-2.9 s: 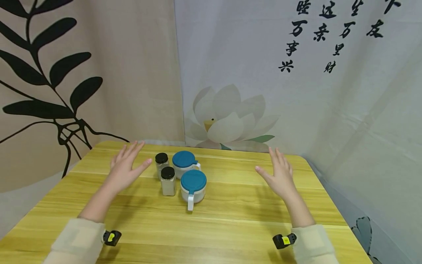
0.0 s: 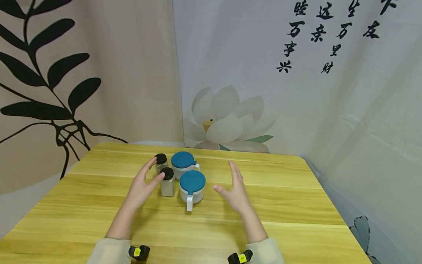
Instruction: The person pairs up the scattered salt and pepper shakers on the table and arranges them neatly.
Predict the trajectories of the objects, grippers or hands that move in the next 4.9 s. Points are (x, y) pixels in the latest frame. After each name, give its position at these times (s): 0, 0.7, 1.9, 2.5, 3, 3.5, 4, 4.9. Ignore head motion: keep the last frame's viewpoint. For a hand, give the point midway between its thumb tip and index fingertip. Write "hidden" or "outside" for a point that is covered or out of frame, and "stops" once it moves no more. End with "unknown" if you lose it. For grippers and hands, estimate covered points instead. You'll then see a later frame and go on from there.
left hand: (156, 165) (159, 168) (160, 172) (162, 173) (163, 172) stops
right hand: (217, 171) (210, 175) (198, 180) (194, 181) (193, 181) stops

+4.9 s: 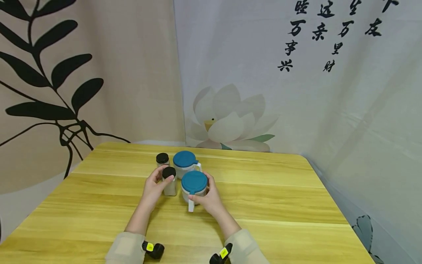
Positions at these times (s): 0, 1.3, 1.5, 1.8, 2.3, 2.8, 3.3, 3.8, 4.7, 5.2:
black-capped glass shaker: (169, 182) (169, 182) (169, 182) (169, 182) (170, 181) (172, 181) (175, 181) (179, 182) (188, 184) (194, 185)
white seasoning jar with blue lid: (194, 188) (197, 188) (198, 188) (197, 188) (199, 187) (204, 186) (207, 184) (209, 183) (217, 184) (224, 185)
left hand: (168, 171) (167, 171) (167, 171) (167, 171) (168, 170) (170, 170) (174, 171) (177, 171) (186, 174) (193, 175)
right hand: (193, 182) (194, 181) (195, 181) (196, 181) (198, 180) (202, 179) (205, 178) (206, 177) (216, 178) (222, 180)

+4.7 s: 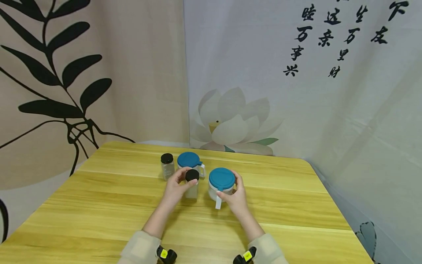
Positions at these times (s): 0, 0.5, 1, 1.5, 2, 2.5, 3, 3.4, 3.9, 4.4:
black-capped glass shaker: (192, 185) (198, 186) (203, 187) (210, 188) (219, 187) (227, 187) (234, 188) (239, 189) (244, 190) (246, 191)
white seasoning jar with blue lid: (222, 186) (228, 186) (236, 187) (243, 188) (253, 188) (261, 189) (266, 190) (271, 191) (276, 192) (279, 195)
left hand: (191, 174) (197, 176) (202, 176) (209, 177) (218, 177) (227, 177) (233, 177) (239, 178) (243, 180) (246, 180)
right hand: (220, 180) (226, 181) (235, 183) (242, 183) (253, 184) (260, 185) (266, 186) (271, 186) (276, 188) (278, 189)

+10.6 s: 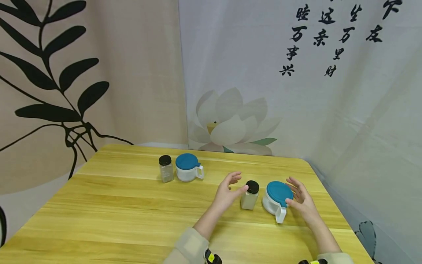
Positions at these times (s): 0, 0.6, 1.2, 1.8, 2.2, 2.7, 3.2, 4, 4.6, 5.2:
left hand: (241, 178) (235, 178) (230, 176) (226, 175) (220, 173) (215, 169) (209, 165) (200, 159) (192, 156) (183, 153)
right hand: (284, 187) (285, 186) (286, 185) (285, 184) (284, 183) (281, 182) (276, 180) (267, 174) (255, 169) (243, 167)

